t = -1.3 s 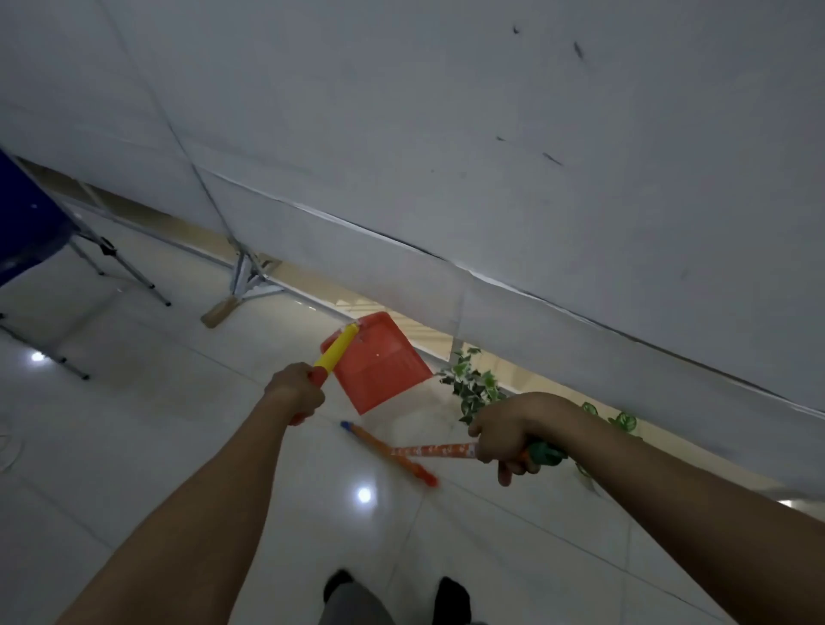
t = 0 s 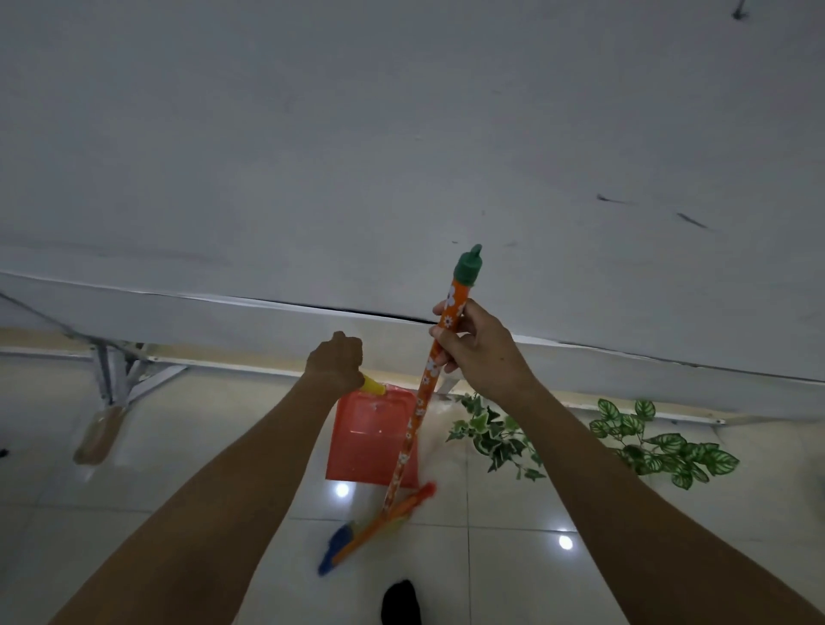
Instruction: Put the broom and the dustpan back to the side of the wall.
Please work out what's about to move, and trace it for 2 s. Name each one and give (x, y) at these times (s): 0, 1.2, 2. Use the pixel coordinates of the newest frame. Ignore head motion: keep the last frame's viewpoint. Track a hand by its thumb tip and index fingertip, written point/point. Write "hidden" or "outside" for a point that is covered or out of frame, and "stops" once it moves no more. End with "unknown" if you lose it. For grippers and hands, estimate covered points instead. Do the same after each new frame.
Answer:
orange broom with floral handle: (418, 412) (409, 392) (371, 332)
left hand: (371, 380)/(356, 361) (375, 341)/(382, 319) (373, 347)/(379, 348)
right hand: (436, 326)/(434, 312) (418, 297)/(420, 293) (363, 247)/(372, 250)

